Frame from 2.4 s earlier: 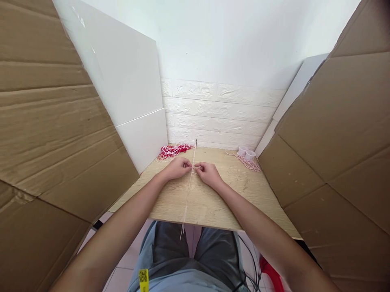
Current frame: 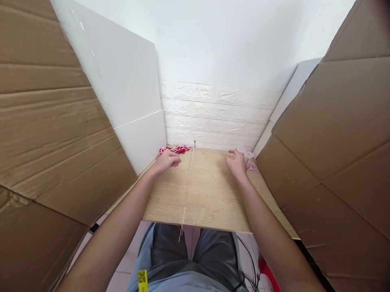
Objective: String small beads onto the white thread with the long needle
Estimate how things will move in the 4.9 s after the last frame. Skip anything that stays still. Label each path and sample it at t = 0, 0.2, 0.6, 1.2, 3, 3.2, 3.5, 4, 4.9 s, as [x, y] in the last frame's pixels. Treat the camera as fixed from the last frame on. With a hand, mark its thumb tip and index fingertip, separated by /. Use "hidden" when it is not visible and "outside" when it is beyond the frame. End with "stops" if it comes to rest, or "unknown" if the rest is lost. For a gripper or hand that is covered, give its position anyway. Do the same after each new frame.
thin pale pink knotting thread: [191, 169] [190, 173] [191, 180] [190, 174] [190, 173] [190, 173] [190, 174] [190, 175] [190, 179]
left hand: [181, 161]/[176, 166] [187, 174]/[186, 179] [186, 188]/[196, 189] [191, 165]/[187, 169] [182, 168]/[178, 167] [181, 166]/[177, 165] [180, 162]/[177, 163] [184, 159]/[182, 160] [188, 180]/[189, 178]
right hand: [229, 157]/[230, 152] [216, 158]/[214, 155] [191, 178]/[186, 170] [194, 179]/[192, 174] [238, 176]/[237, 174] unknown

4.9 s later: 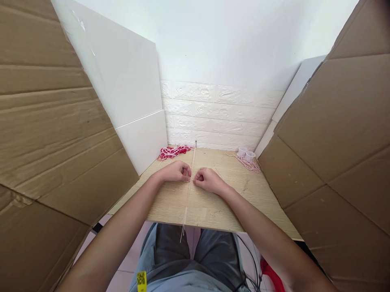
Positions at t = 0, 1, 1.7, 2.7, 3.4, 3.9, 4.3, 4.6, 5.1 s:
left hand: [189, 180]/[191, 178] [188, 164]/[185, 166] [179, 151]/[176, 151] [188, 168]/[186, 168] [180, 150]/[176, 152] [188, 176]/[190, 175] stops

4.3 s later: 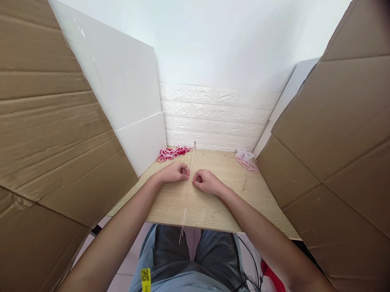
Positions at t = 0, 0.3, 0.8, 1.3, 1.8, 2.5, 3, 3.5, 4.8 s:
left hand: [188, 178]/[189, 177] [187, 179]/[187, 180] [187, 179]/[188, 177] [188, 170]/[186, 171] [189, 170]/[185, 171] [187, 167]/[182, 170] [186, 169]/[183, 173] [187, 170]/[183, 174] [187, 172]/[190, 169]
right hand: [196, 182]/[195, 184] [196, 183]/[195, 184] [196, 182]/[195, 183] [196, 182]/[195, 182] [196, 181]/[196, 175] [199, 175]/[197, 171] [201, 177]/[198, 176] [212, 174]/[211, 173] [197, 181]/[191, 172]

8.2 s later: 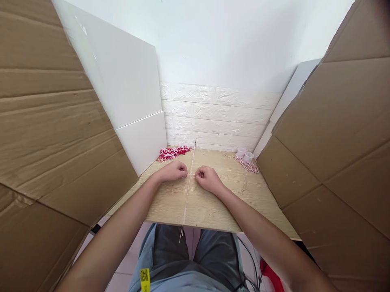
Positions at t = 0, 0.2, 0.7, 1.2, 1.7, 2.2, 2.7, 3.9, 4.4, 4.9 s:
left hand: [186, 175]/[185, 178] [185, 174]/[184, 177] [184, 174]/[183, 176] [187, 173]/[189, 174] [188, 174]/[189, 175] [186, 172]/[186, 175] [185, 171]/[186, 173] [184, 171]/[183, 174] [189, 173]/[183, 173] [191, 171]/[190, 167]
right hand: [198, 177]/[197, 179] [199, 176]/[198, 179] [199, 176]/[199, 178] [197, 176]/[195, 175] [196, 176]/[194, 176] [200, 175]/[198, 176] [200, 175]/[198, 176] [202, 173]/[200, 174] [202, 171]/[198, 166] [190, 173]/[191, 166]

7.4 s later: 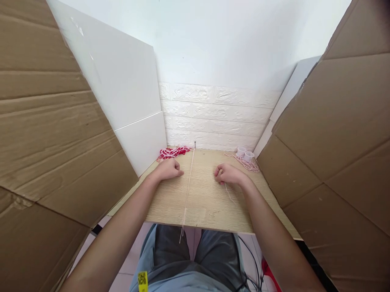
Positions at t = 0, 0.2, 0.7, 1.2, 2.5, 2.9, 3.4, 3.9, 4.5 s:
thin pale pink knotting thread: [198, 174] [198, 176] [200, 171] [201, 173] [199, 173] [199, 173] [194, 182] [193, 176] [192, 180]
left hand: [184, 173]/[176, 175] [184, 174]/[179, 173] [195, 171]/[196, 170] [203, 184]/[211, 174] [195, 171]/[201, 173] [193, 170]/[201, 172] [193, 184]/[203, 186] [189, 169]/[188, 170] [192, 182]/[190, 181]
right hand: [218, 181]/[216, 177] [216, 178]/[215, 174] [209, 163]/[211, 162] [204, 164]/[204, 161] [210, 162]/[208, 157] [206, 165]/[204, 159] [213, 159]/[208, 157] [208, 173]/[201, 166] [199, 185]/[192, 177]

